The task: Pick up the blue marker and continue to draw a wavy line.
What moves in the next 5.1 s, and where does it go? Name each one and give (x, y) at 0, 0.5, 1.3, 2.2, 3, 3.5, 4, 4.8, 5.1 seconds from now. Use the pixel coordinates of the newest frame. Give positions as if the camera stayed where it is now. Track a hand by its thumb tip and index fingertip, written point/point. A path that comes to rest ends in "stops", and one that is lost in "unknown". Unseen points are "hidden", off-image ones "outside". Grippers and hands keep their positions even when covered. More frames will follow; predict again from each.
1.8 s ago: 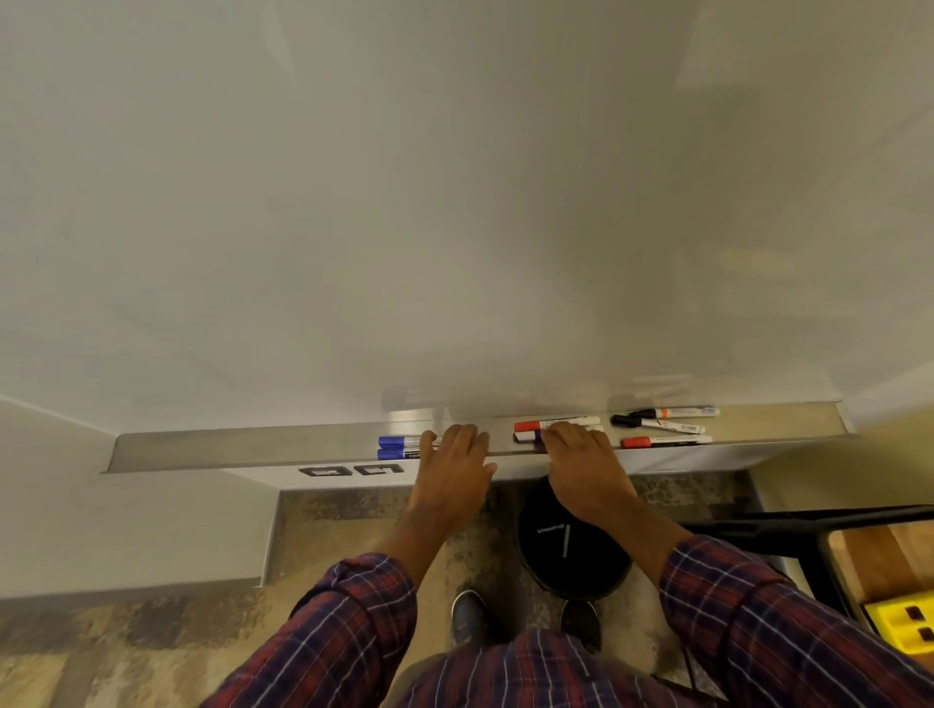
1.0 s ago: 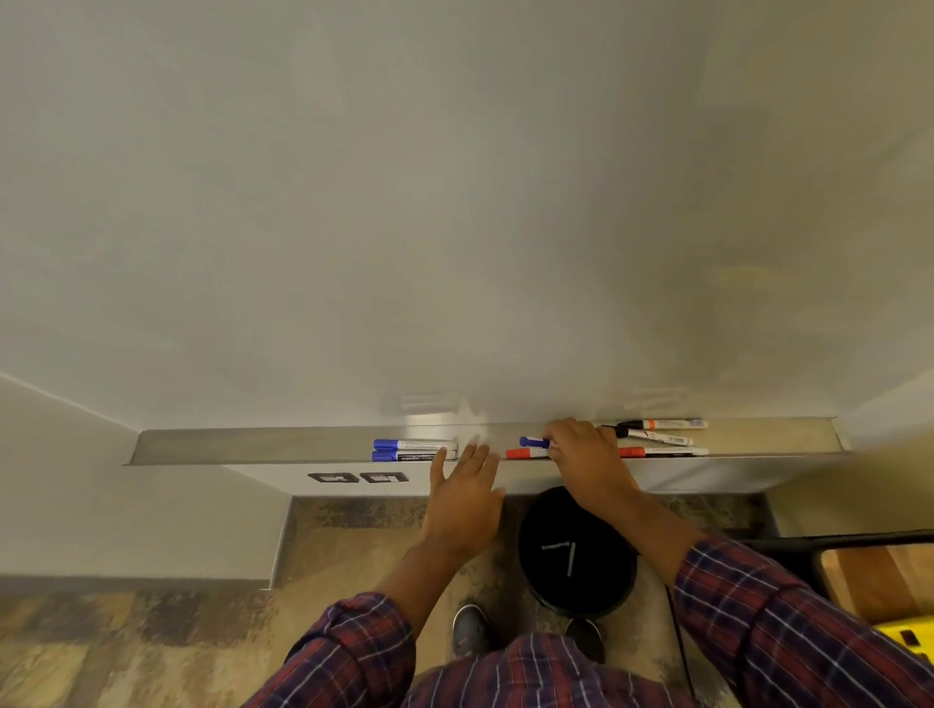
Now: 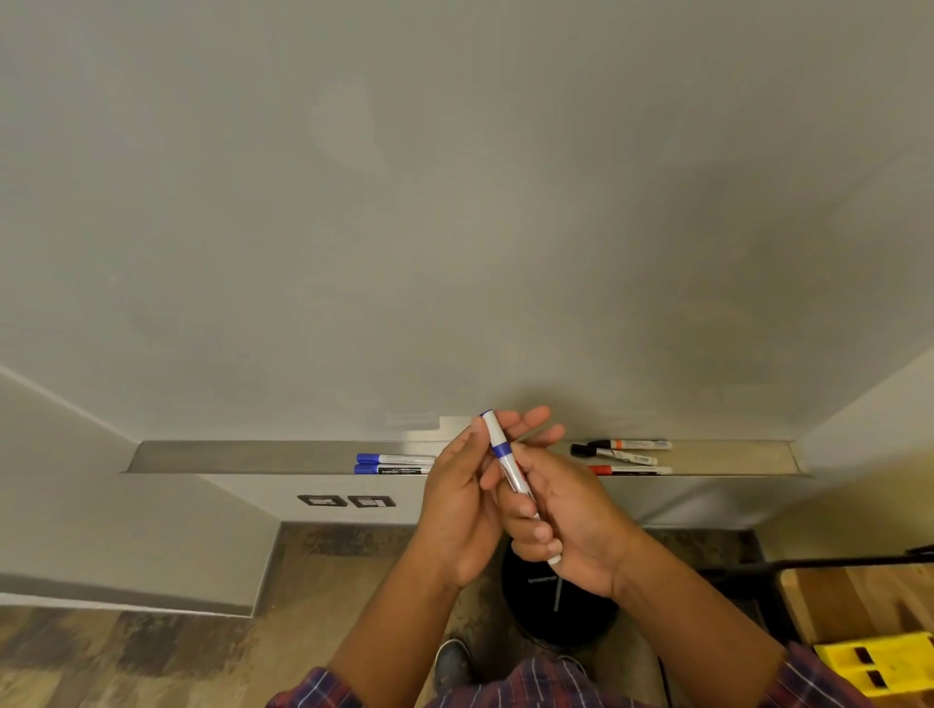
blue whiteboard marker: (521, 486) (499, 478) (531, 469) (521, 451) (517, 244) outside hidden outside outside
blue and white marker cap: (495, 431) (449, 408) (458, 434) (463, 469) stops
left hand: (483, 420)/(526, 420) (446, 396)/(469, 403) (460, 433)/(469, 425) (446, 475)/(460, 465) (465, 296)/(399, 209) outside unknown
right hand: (507, 441)/(482, 482) (502, 457)/(482, 491) (530, 437)/(495, 429) (515, 430)/(496, 423) (546, 251)/(491, 189) unknown

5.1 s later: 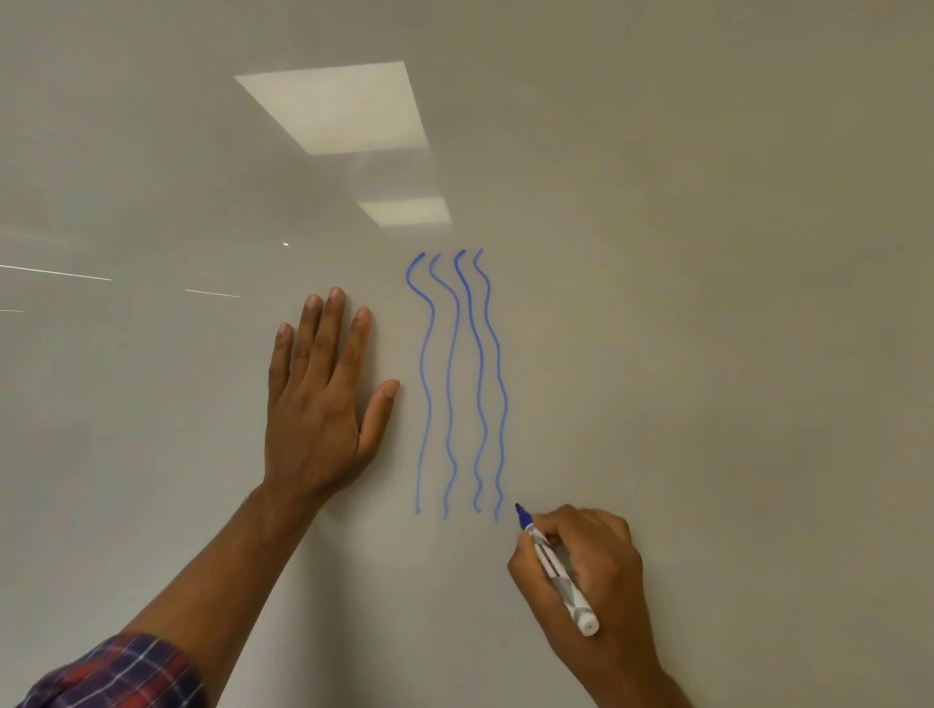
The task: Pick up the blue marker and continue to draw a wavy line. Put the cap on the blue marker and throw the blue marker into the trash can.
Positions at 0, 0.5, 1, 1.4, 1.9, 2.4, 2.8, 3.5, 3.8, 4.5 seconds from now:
blue whiteboard marker: (556, 569) (584, 360) (534, 287) (559, 459) (554, 581) (496, 695) outside outside outside outside
left hand: (381, 374)/(349, 310) (379, 380)/(350, 314) (379, 380)/(347, 313) (379, 379)/(346, 314) (383, 402)/(352, 333) (385, 580)/(366, 518) outside outside outside outside
right hand: (534, 527)/(559, 571) (543, 337)/(549, 331) (511, 278)/(509, 280) (534, 446)/(534, 452) (538, 557)/(538, 570) (487, 693)/(477, 641) outside outside outside outside

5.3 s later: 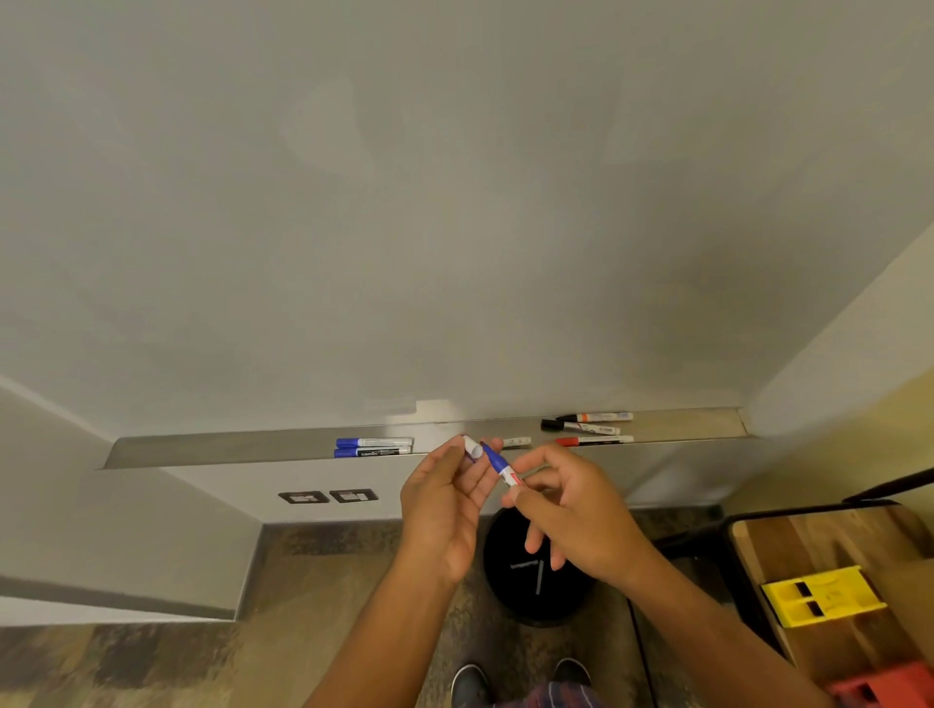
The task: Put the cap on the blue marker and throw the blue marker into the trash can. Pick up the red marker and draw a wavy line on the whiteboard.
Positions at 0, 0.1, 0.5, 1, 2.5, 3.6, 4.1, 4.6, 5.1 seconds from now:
blue whiteboard marker: (514, 480) (512, 488) (523, 490) (530, 486) (556, 589) (548, 575) stops
blue and white marker cap: (471, 447) (476, 447) (488, 452) (518, 470) (558, 540) hidden hidden hidden hidden
red marker with black label: (595, 439) (595, 439) (595, 439) (595, 439) (595, 439) (595, 439) (595, 439) (595, 439) (564, 429)
red marker cap: (566, 441) (566, 441) (566, 441) (566, 441) (566, 441) (566, 441) (566, 441) (566, 441) (543, 423)
left hand: (460, 447)/(471, 440) (461, 449)/(473, 441) (471, 452)/(478, 443) (498, 466)/(507, 447) (514, 555)/(509, 541) (505, 499)/(490, 462) (520, 467)/(498, 425) (527, 463)/(508, 425) (525, 424)/(512, 412)
right hand: (513, 488)/(514, 474) (513, 495)/(516, 484) (526, 493)/(528, 491) (531, 491)/(536, 491) (571, 566)/(572, 566) (558, 507)/(573, 478) (599, 459)/(582, 433) (600, 448)/(577, 422) (556, 429)/(552, 424)

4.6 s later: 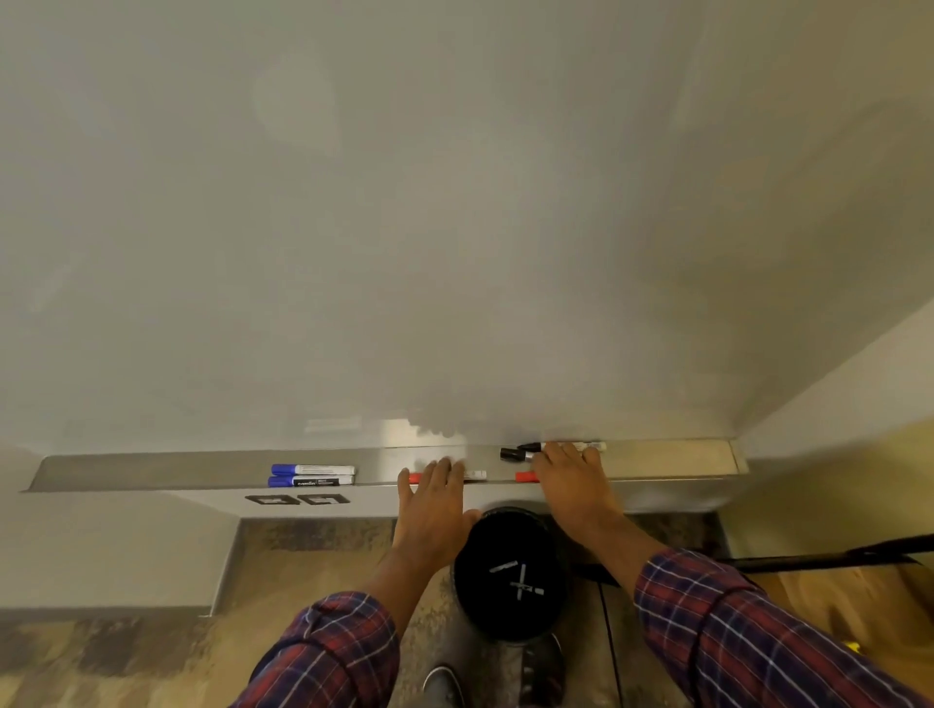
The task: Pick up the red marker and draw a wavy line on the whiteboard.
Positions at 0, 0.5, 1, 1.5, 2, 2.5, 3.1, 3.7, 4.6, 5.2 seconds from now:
red marker with black label: (537, 476) (512, 479) (454, 516) (414, 519) (408, 526) (393, 549) (422, 521) (423, 513) (288, 365) hidden
red marker cap: (525, 476) (493, 464) (438, 455) (399, 459) (390, 457) (359, 446) (369, 479) (383, 481) (190, 564) hidden
left hand: (477, 505)/(459, 458) (469, 469)/(458, 449) (428, 455)/(472, 459) (394, 449)/(444, 439) (390, 440)/(431, 437) (362, 434)/(401, 430) (378, 481)/(375, 468) (379, 478)/(386, 477) (337, 387)/(273, 313) unknown
right hand: (564, 488)/(539, 455) (506, 475)/(503, 466) (453, 473)/(429, 484) (416, 469)/(373, 511) (401, 462)/(381, 508) (388, 482)/(354, 527) (428, 489)/(395, 483) (434, 486)/(399, 473) (333, 367)/(291, 307) unknown

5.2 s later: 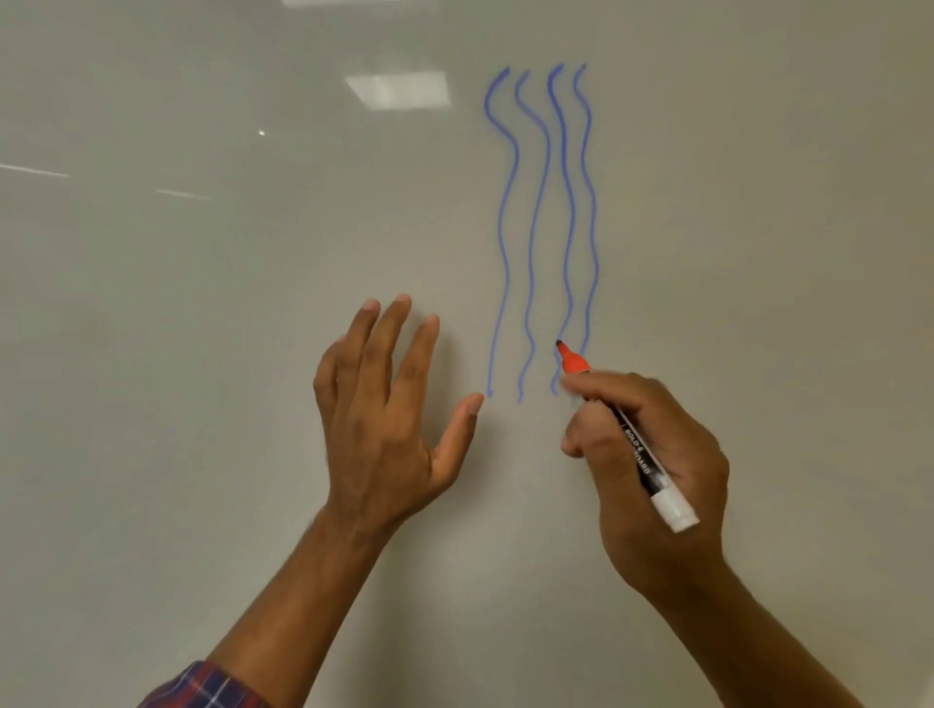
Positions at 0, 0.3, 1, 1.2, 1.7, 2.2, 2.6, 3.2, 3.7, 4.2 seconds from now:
red marker with black label: (630, 438) (584, 213) (518, 120) (516, 189) (505, 429) (535, 350) (500, 128) (479, 148) (478, 375) (488, 453)
left hand: (463, 380)/(416, 313) (417, 218)/(364, 130) (396, 191)/(340, 88) (396, 192)/(341, 90) (394, 190)/(343, 89) (363, 248)/(310, 154) (364, 249)/(311, 153) (364, 249)/(311, 154) (364, 247)/(312, 153) (382, 317)/(330, 234)
right hand: (589, 401)/(576, 371) (535, 183)/(538, 157) (489, 110)/(489, 112) (493, 183)/(491, 182) (474, 406)/(478, 409) (495, 321)/(495, 301) (478, 108)/(481, 99) (464, 137)/(459, 129) (457, 360)/(460, 349) (469, 443)/(465, 428)

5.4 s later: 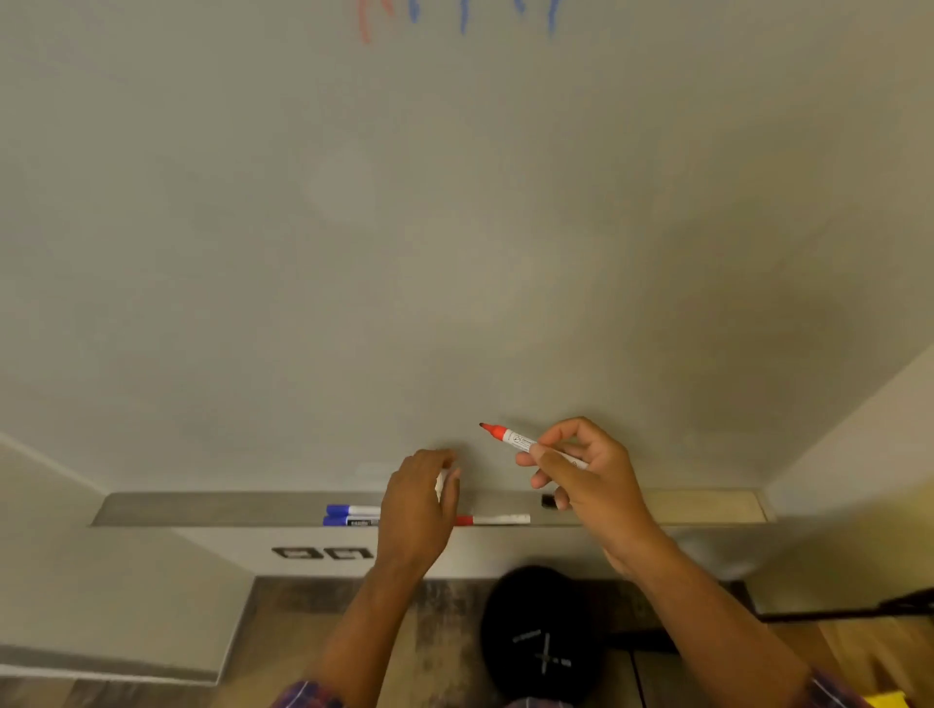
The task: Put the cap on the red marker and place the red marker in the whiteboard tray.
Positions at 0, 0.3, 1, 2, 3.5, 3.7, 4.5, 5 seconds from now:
red marker with black label: (537, 448) (544, 487) (539, 505) (497, 519) (467, 512) (458, 510) (397, 518) (368, 508)
red marker cap: hidden hidden hidden (451, 480) (432, 499) (419, 498) (362, 515) (337, 507)
left hand: (455, 475)/(453, 464) (449, 527)/(451, 513) (436, 533)/(441, 528) (437, 481)/(455, 474) (419, 498)/(427, 486) (405, 496)/(407, 483) (415, 539)/(424, 513) (380, 520)/(390, 504)
right hand: (538, 453)/(544, 452) (548, 488)/(555, 489) (537, 502)/(531, 494) (499, 520)/(492, 511) (506, 522)/(504, 523) (506, 523)/(495, 516) (471, 528)/(476, 508) (484, 553)/(489, 507)

